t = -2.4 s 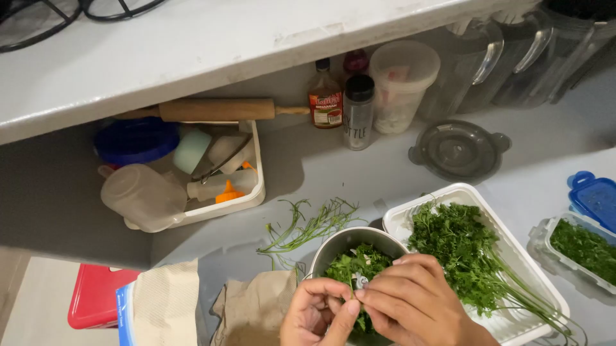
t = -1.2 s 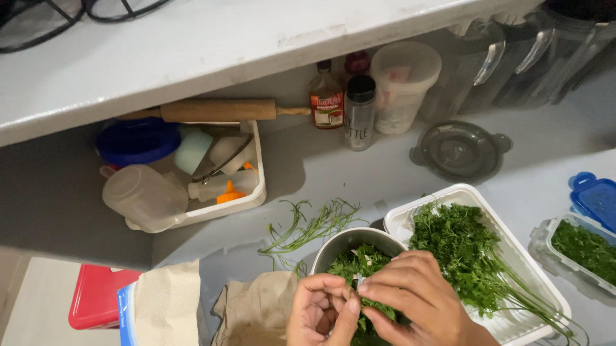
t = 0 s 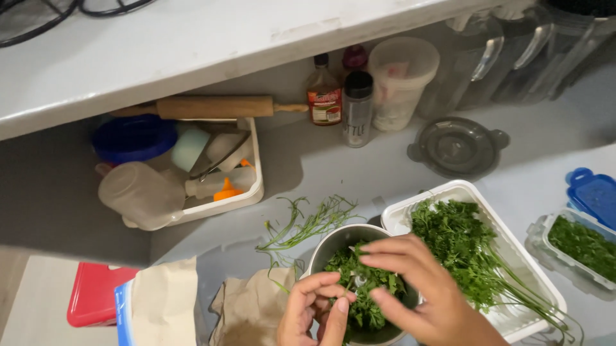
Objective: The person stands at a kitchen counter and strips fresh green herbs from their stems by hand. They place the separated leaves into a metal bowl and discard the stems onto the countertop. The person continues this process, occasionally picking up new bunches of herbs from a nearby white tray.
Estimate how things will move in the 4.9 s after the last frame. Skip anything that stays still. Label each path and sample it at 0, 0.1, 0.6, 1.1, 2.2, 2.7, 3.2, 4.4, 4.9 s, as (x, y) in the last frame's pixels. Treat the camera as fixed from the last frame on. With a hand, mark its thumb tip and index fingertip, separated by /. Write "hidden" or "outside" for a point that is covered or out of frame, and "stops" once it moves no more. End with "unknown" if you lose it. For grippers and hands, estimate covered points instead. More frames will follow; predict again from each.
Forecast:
small green herb sprig: (344, 297) (347, 298) (336, 287) (342, 288) (358, 284) (367, 295) (355, 286) (362, 286) (336, 292)
left hand: (344, 297)/(338, 279) (348, 299)/(343, 280) (327, 294)/(331, 279) (333, 291)/(343, 281) (353, 289)/(354, 288) (374, 301)/(366, 296) (357, 287)/(357, 276) (356, 287)/(359, 286) (325, 282)/(331, 278)
right hand: (373, 292)/(363, 261) (361, 291)/(349, 255) (365, 289)/(358, 279) (361, 291)/(351, 284) (367, 285)/(353, 272) (370, 291)/(361, 279) (361, 297)/(356, 285) (371, 287)/(368, 284) (363, 269)/(362, 262)

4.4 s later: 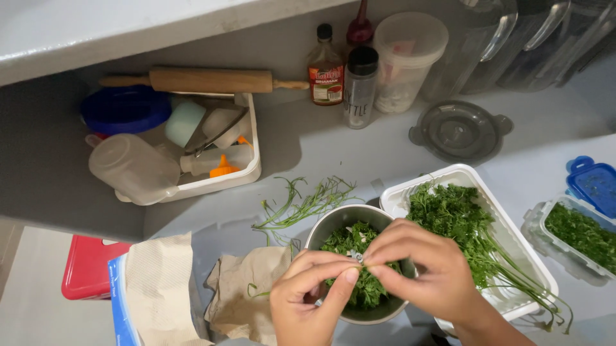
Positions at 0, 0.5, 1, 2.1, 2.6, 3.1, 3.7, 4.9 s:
small green herb sprig: (360, 267) (334, 273) (324, 269) (339, 279) (331, 276) (343, 284) (350, 278) (337, 279)
left hand: (355, 268)/(357, 267) (323, 263)/(329, 259) (287, 254)/(296, 253) (328, 289)/(327, 285) (334, 288)/(329, 286) (339, 297)/(335, 293) (345, 288)/(339, 282) (325, 280)/(321, 271)
right hand: (369, 268)/(366, 266) (360, 251)/(360, 244) (343, 270)/(334, 265) (363, 283)/(354, 278) (364, 321)/(364, 272) (360, 298)/(348, 284) (356, 284)/(357, 282) (396, 241)/(386, 258)

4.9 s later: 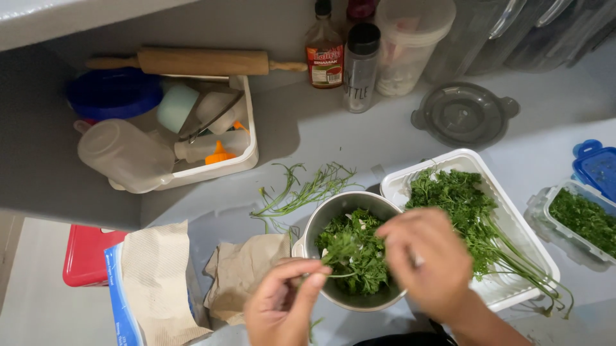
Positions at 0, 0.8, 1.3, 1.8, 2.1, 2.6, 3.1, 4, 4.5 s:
small green herb sprig: (334, 272) (334, 265) (340, 276) (340, 256) (339, 253) (341, 250) (341, 250) (338, 249) (341, 254)
left hand: (322, 273)/(318, 263) (307, 278)/(323, 252) (345, 287)/(342, 284) (332, 272)/(337, 271) (342, 270)/(345, 271) (342, 264)/(337, 262) (340, 266)/(337, 260) (338, 266)/(336, 262) (341, 269)/(340, 266)
right hand: (396, 233)/(384, 250) (350, 265)/(340, 267) (363, 256)/(354, 267) (371, 263)/(374, 244) (366, 274)/(342, 267) (350, 273)/(354, 264) (347, 270)/(364, 262) (350, 271)/(346, 256) (351, 268)/(349, 261)

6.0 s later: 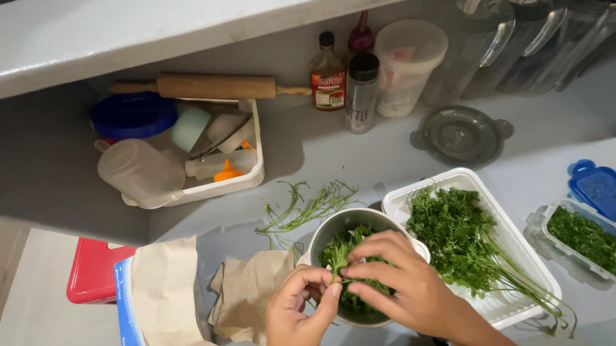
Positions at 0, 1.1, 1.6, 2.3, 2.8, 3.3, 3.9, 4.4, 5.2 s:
small green herb sprig: (336, 266) (342, 269) (348, 276) (343, 276) (340, 274) (337, 272) (334, 267) (342, 256) hidden
left hand: (336, 285)/(335, 282) (339, 282)/(342, 275) (348, 280)/(344, 282) (337, 278)/(338, 283) (333, 268)/(334, 272) (336, 267)/(337, 274) (336, 265)/(337, 273) (335, 253)/(341, 260) (390, 292)/(375, 248)
right hand: (351, 287)/(347, 274) (373, 273)/(359, 244) (355, 275)/(348, 270) (351, 271)/(350, 273) (349, 275)/(347, 276) (344, 276)/(349, 275) (345, 281)/(344, 263) (348, 261)/(351, 264) (408, 254)/(410, 238)

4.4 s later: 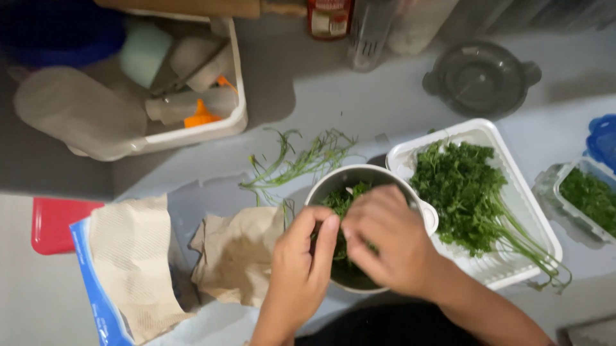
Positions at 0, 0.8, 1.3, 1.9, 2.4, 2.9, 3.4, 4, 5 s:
metal bowl with white handles: (364, 229) (357, 235) (353, 242) (348, 253) (346, 223) (340, 224) (356, 215) (349, 213) (349, 213)
bunch of long-stemmed green herbs: (466, 205) (466, 205) (466, 205) (466, 205) (466, 205) (455, 199) (467, 193) (534, 185) (501, 179)
left hand: (331, 223)/(337, 230) (385, 255)/(371, 208) unknown
right hand: (347, 233)/(349, 235) (406, 215)/(408, 196) unknown

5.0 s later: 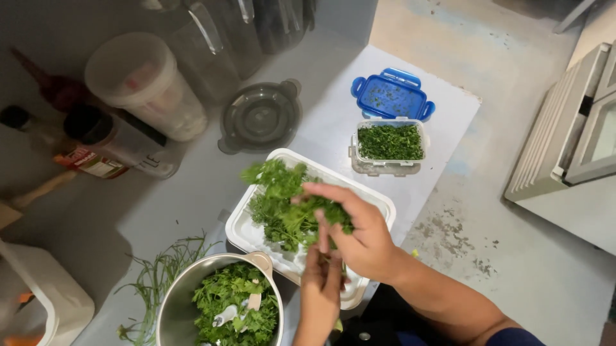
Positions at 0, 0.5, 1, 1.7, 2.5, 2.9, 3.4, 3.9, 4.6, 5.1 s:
bunch of long-stemmed green herbs: (300, 200) (296, 233) (295, 238) (300, 227) (318, 245) (280, 282) outside outside outside outside
left hand: (337, 254)/(329, 237) (322, 263)/(315, 248) (304, 299)/(311, 286) (267, 259)/(264, 233) (222, 307)/(226, 277) (262, 328)/(273, 301) outside outside outside outside
right hand: (322, 217)/(306, 189) (303, 262)/(287, 203) (338, 244)/(335, 225) (348, 223)/(335, 219) (313, 271)/(307, 223) (248, 331)/(227, 266) (211, 315)/(193, 339) outside outside outside

